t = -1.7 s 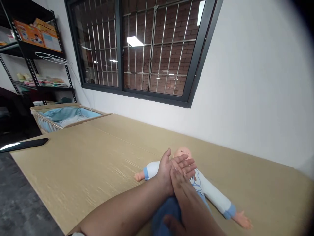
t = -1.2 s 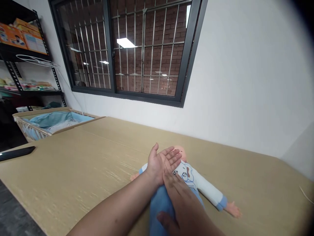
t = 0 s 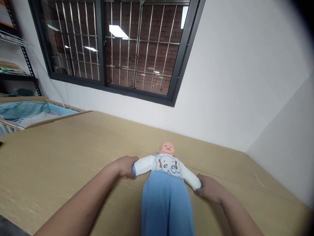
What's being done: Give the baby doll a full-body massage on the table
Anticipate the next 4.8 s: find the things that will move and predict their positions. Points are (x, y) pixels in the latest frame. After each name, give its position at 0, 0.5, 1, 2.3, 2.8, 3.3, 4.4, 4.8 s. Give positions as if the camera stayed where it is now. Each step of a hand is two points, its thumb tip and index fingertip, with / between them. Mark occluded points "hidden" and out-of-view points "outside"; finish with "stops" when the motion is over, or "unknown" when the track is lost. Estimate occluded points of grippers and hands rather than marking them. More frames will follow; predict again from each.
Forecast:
baby doll in white top and blue pants: (167, 181) (168, 183) (168, 183) (169, 179) (172, 188) (165, 188) (162, 188) (164, 182)
left hand: (134, 178)/(139, 167) (137, 164)/(140, 150) (140, 168)/(143, 159) (161, 196)/(160, 160) (168, 218)/(181, 184) (159, 170)/(161, 159) (158, 171)/(159, 160) (169, 230)/(182, 219)
right hand: (199, 192)/(197, 187) (205, 181)/(198, 169) (206, 187)/(191, 173) (173, 170)/(173, 157) (173, 174)/(167, 164) stops

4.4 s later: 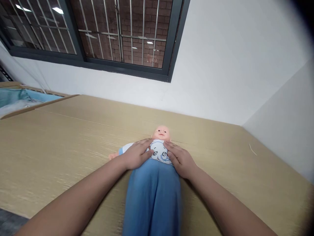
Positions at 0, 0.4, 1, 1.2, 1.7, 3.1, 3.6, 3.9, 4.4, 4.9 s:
baby doll in white top and blue pants: (157, 168) (158, 163) (157, 169) (157, 169) (149, 176) (156, 171) (155, 164) (155, 171) (158, 167) (157, 165)
left hand: (154, 151)/(156, 141) (165, 206)/(179, 195) (156, 152)/(160, 142) (155, 150)/(158, 140) (154, 150)/(158, 142) (158, 156)/(161, 142) (153, 150)/(157, 140) (153, 150)/(157, 142) (139, 153)/(140, 147) (130, 148)/(133, 144)
right hand: (169, 154)/(164, 144) (168, 154)/(163, 145) (168, 155)/(163, 145) (169, 154)/(163, 144) (154, 195)/(144, 172) (168, 156)/(162, 144) (154, 201)/(142, 186) (158, 183)/(152, 158) (180, 159)/(178, 153) (188, 162)/(179, 150)

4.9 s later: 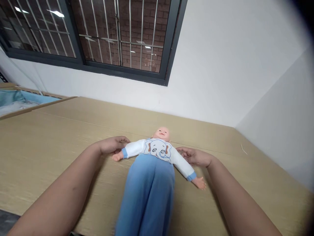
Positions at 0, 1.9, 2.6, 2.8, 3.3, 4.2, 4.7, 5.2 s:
left hand: (128, 148)/(132, 145) (141, 139)/(139, 137) (143, 148)/(146, 146) (143, 149)/(145, 146) (137, 139)/(137, 136) (143, 148)/(142, 144) (141, 150)/(143, 146) (138, 140)/(138, 138)

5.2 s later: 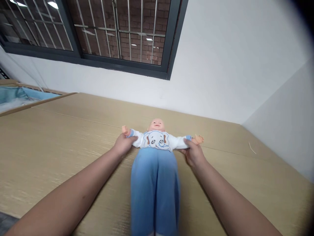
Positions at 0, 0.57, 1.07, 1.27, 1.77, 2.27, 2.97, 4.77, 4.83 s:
baby doll in white top and blue pants: (156, 161) (156, 156) (154, 161) (154, 164) (157, 170) (156, 167) (155, 161) (157, 158) (156, 157)
left hand: (138, 138)/(137, 135) (134, 133)/(135, 129) (137, 136)/(137, 134) (141, 141)/(139, 140) (144, 150)/(144, 147) (142, 148)/(139, 147) (135, 137)/(136, 136) (138, 137)/(138, 135) (137, 134)/(137, 132)

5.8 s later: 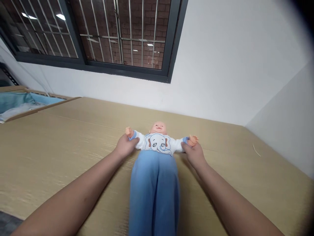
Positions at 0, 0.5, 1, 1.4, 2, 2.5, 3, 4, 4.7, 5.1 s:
baby doll in white top and blue pants: (156, 163) (158, 171) (157, 170) (158, 165) (156, 159) (155, 164) (157, 169) (156, 160) (159, 160) (161, 166)
left hand: (138, 140)/(138, 139) (140, 152)/(143, 149) (141, 152)/(142, 149) (138, 140)/(138, 139) (132, 137)/(133, 132) (137, 143)/(137, 142) (140, 152)/(142, 149) (139, 139)/(138, 137) (138, 138)/(137, 138) (143, 150)/(142, 147)
right hand: (182, 143)/(184, 143) (177, 155)/(173, 153) (176, 155)/(174, 152) (185, 143)/(186, 141) (189, 143)/(188, 138) (180, 145)/(185, 148) (177, 156)/(174, 154) (183, 142)/(185, 142) (183, 142)/(188, 145) (176, 149)/(174, 144)

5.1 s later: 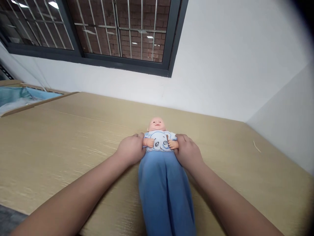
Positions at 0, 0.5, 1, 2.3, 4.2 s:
baby doll in white top and blue pants: (161, 162) (161, 165) (161, 161) (160, 159) (152, 151)
left hand: (144, 146)/(142, 143) (143, 149)/(145, 146) (141, 143)/(139, 142) (128, 141)/(138, 137) unknown
right hand: (177, 145)/(175, 140) (177, 151)/(174, 149) (181, 145)/(182, 142) (190, 147)/(185, 144) (173, 154)/(169, 141)

